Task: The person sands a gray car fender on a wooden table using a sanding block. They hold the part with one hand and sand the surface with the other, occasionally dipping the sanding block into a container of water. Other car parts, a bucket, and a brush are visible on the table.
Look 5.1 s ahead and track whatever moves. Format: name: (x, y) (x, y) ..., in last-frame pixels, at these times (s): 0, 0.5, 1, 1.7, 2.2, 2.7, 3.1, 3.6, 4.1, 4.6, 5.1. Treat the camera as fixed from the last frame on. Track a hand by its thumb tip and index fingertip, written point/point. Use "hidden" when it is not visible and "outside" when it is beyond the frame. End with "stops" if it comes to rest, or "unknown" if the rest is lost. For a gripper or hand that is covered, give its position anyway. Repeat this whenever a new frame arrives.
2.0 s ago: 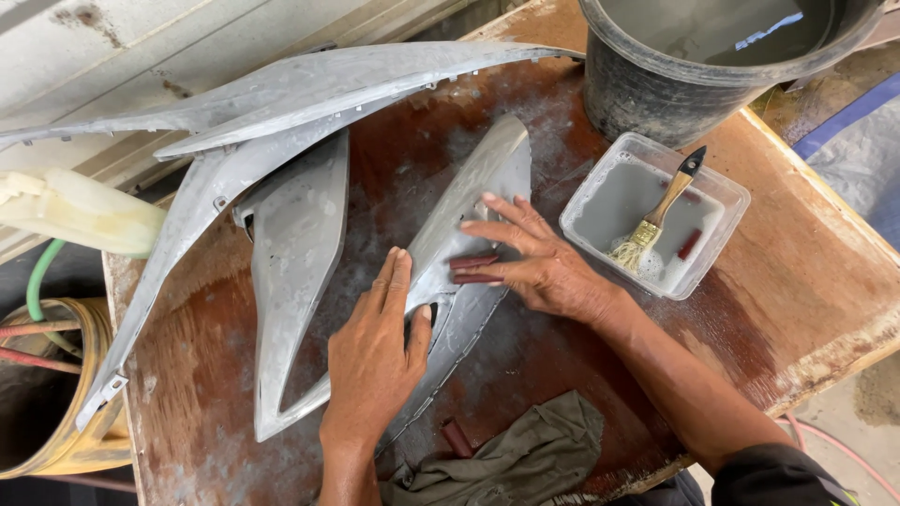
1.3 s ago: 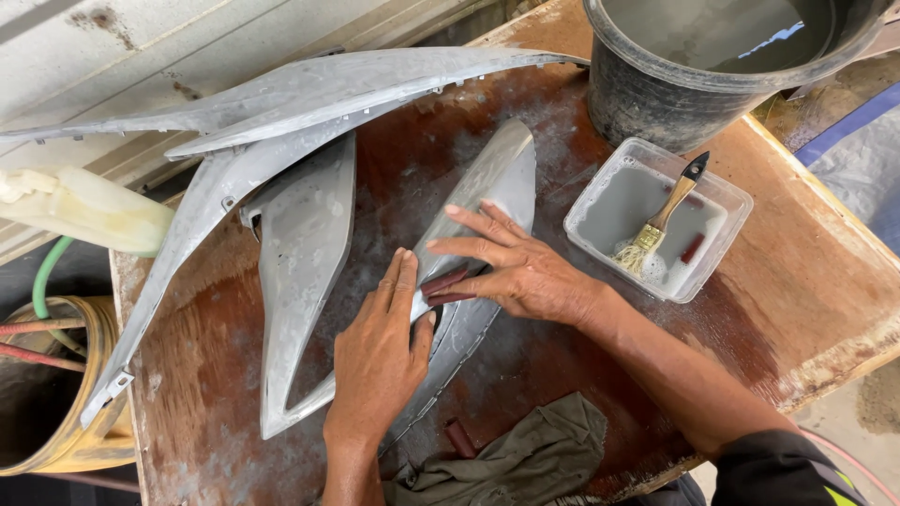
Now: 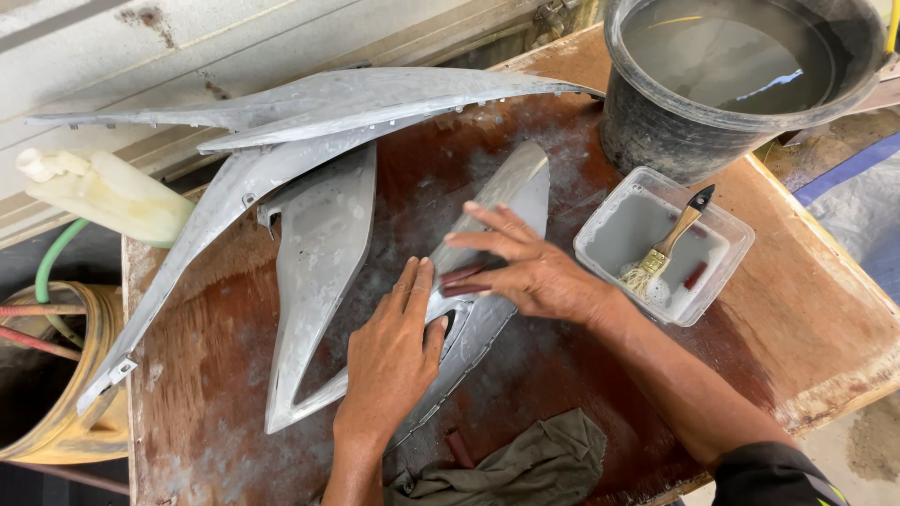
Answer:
gray V-shaped fender panel: (446, 267) (446, 267) (449, 266) (458, 272) (458, 275) (416, 323) (379, 364) (377, 368) (374, 356) stops
dark red sanding block: (463, 281) (466, 281) (477, 288) (528, 247) (531, 258) (493, 331) (496, 344) (507, 343) (524, 331) (507, 343) (488, 349)
left hand: (438, 320)/(422, 265) (438, 321)/(422, 267) (439, 321)/(422, 266) (480, 341)/(427, 267) (470, 342)/(426, 263) (409, 401)/(392, 307) (370, 429)/(354, 338) (368, 431)/(345, 344) (364, 422)/(340, 337) (367, 422)/(345, 335) (371, 420)/(348, 335)
right hand: (486, 290)/(457, 290) (484, 297)/(459, 290) (487, 310)/(461, 287) (528, 263)/(518, 259) (532, 272)/(518, 264) (505, 354)/(482, 330) (513, 370)/(486, 346) (521, 369)/(489, 338) (543, 354)/(512, 328) (528, 366)/(492, 342) (506, 374)/(474, 347)

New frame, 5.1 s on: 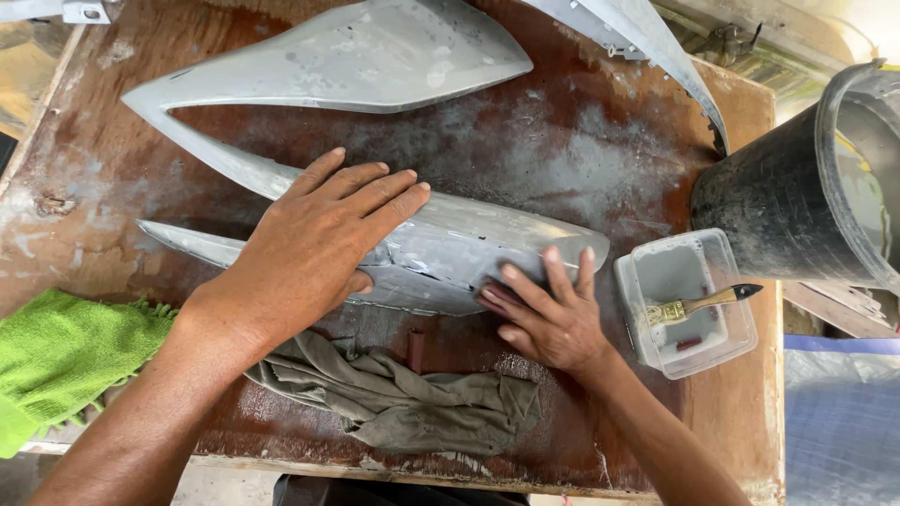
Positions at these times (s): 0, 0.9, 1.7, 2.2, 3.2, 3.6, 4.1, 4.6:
dark red sanding block: (498, 298) (456, 281) (477, 291) (519, 304) (545, 320) (498, 304) (489, 302) (447, 282)
right hand: (498, 330)/(485, 286) (463, 312)/(448, 267) (479, 319)/(470, 281) (519, 328)/(508, 294) (544, 350)/(535, 312) (499, 332)/(487, 295) (491, 331)/(479, 292) (439, 329)/(434, 267)

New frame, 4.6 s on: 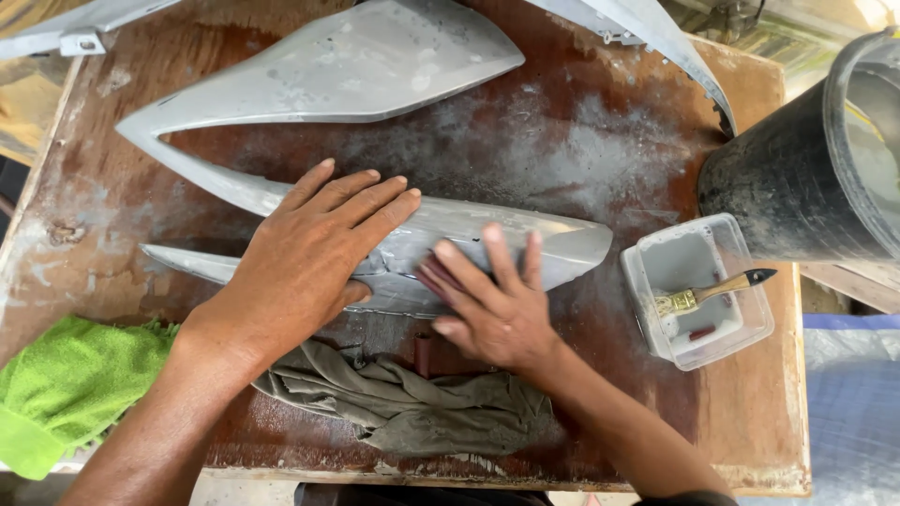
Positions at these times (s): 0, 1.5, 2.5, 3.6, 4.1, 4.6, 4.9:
gray V-shaped fender panel: (422, 235) (438, 233) (433, 220) (462, 232) (506, 236) stops
dark red sanding block: (439, 275) (518, 266) (557, 272) (594, 277) (589, 274) (595, 273) (589, 280)
left hand: (360, 298)/(409, 195) (381, 300)/(434, 192) (361, 292)/(411, 186) (444, 283)/(421, 209) (474, 285)/(504, 206) stops
right hand: (434, 323)/(425, 261) (489, 304)/(514, 251) (517, 309)/(558, 252) (543, 296)/(600, 264) (546, 294)/(594, 263) (548, 293)/(600, 261) (546, 306)/(597, 264)

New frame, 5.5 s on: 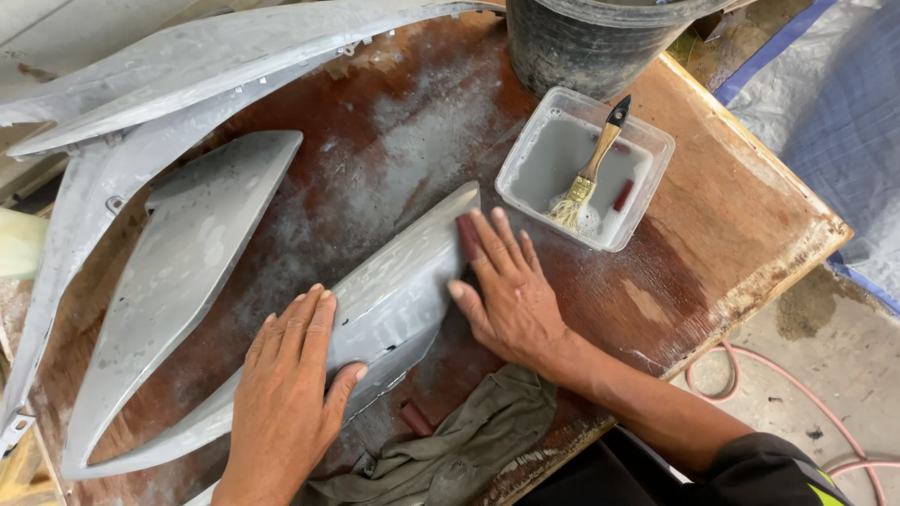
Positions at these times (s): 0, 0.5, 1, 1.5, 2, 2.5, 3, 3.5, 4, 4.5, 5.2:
gray V-shaped fender panel: (356, 312) (360, 313) (361, 315) (361, 316) (358, 325) (349, 336) (354, 337) (354, 335) stops
dark red sanding block: (468, 236) (453, 240) (439, 248) (430, 238) (456, 221) (484, 237) (489, 253) (481, 274) (481, 264) (482, 231) (475, 254)
left hand: (362, 367)/(327, 300) (365, 374)/(330, 305) (368, 376)/(332, 308) (369, 374)/(331, 312) (362, 384)/(325, 321) (346, 397)/(317, 338) (348, 399)/(321, 339) (349, 395)/(319, 336) (351, 394)/(320, 335) (353, 391)/(317, 331) (354, 387)/(319, 327)
right hand: (456, 286)/(467, 219) (450, 285)/(449, 227) (444, 285)/(435, 237) (429, 278)/(422, 231) (451, 249)/(452, 215) (478, 265)/(481, 248) (482, 289)/(484, 277) (472, 322)/(480, 262) (459, 314)/(478, 255) (466, 269)/(481, 221) (458, 299)/(475, 241)

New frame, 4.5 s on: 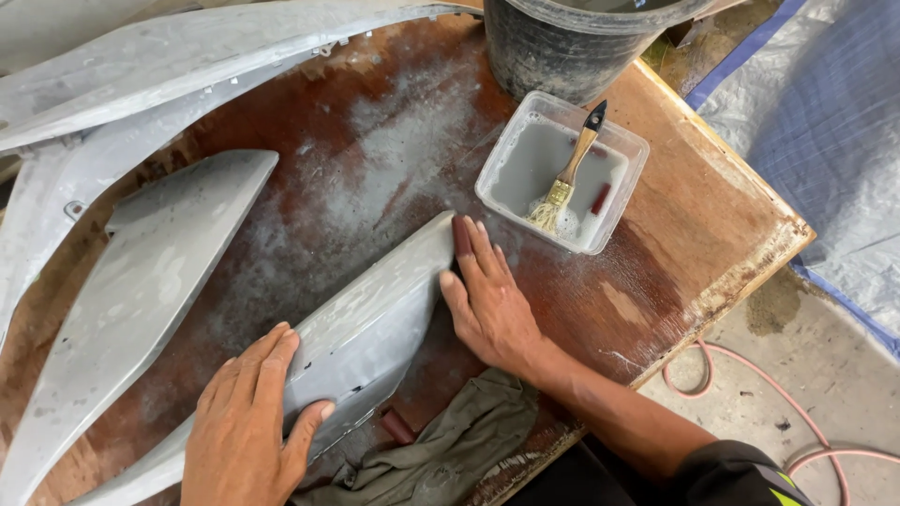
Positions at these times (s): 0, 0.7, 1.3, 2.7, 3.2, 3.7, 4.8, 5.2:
gray V-shaped fender panel: (328, 343) (329, 339) (321, 348) (301, 366) (304, 361) stops
dark red sanding block: (461, 236) (455, 260) (423, 287) (326, 328) (333, 302) (329, 287) (415, 280) (420, 286)
left hand: (328, 406)/(289, 344) (329, 402)/(291, 340) (331, 397)/(285, 342) (331, 384)/(265, 356) (331, 380)/(265, 355) (335, 378)/(269, 352) (328, 372)/(269, 346) (324, 372)/(265, 347)
right hand: (445, 276)/(460, 226) (437, 307)/(454, 246) (413, 339)/(421, 273) (334, 368)/(323, 327) (346, 323)/(338, 292) (332, 284)/(374, 297) (408, 325)/(420, 289) (422, 321)/(413, 275)

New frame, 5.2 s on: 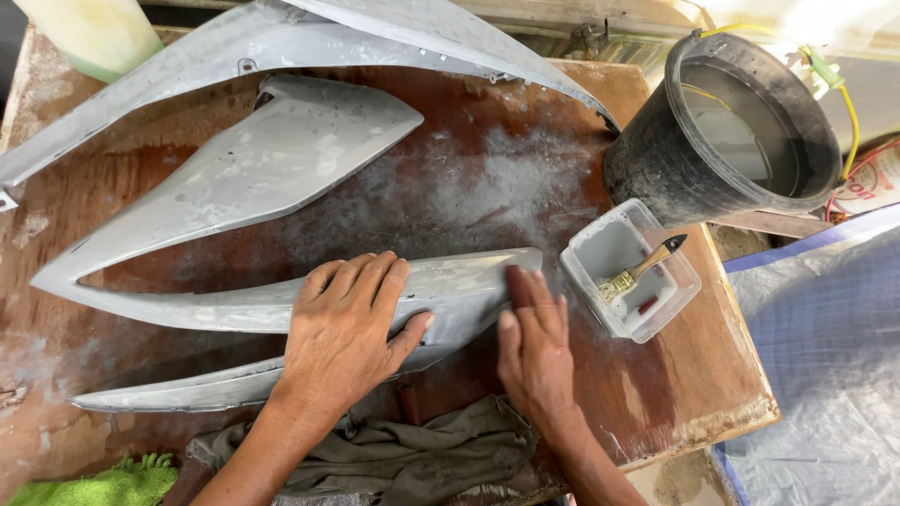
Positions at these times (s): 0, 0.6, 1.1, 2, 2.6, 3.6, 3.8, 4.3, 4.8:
gray V-shaped fender panel: (420, 287) (419, 294) (378, 304) (336, 314) (308, 318) (332, 299) (341, 301) (361, 308) (357, 305)
dark red sanding block: (517, 287) (517, 278) (510, 275) (393, 291) (341, 300) (451, 271) (505, 268) (504, 278) (525, 276)
left hand: (427, 309)/(396, 262) (413, 295)/(401, 265) (369, 296)/(364, 281) (270, 304)/(274, 287) (257, 299)/(253, 269) (267, 281)/(269, 266) (257, 278)/(267, 262) (257, 287)/(265, 293) (255, 281)/(258, 286)
right hand: (507, 315)/(512, 276) (512, 303)/(508, 274) (500, 300)/(496, 297) (386, 334)/(392, 302) (339, 353)/(332, 300) (443, 308)/(449, 286) (499, 297)/(500, 261) (490, 313)/(498, 267) (519, 297)/(516, 273)

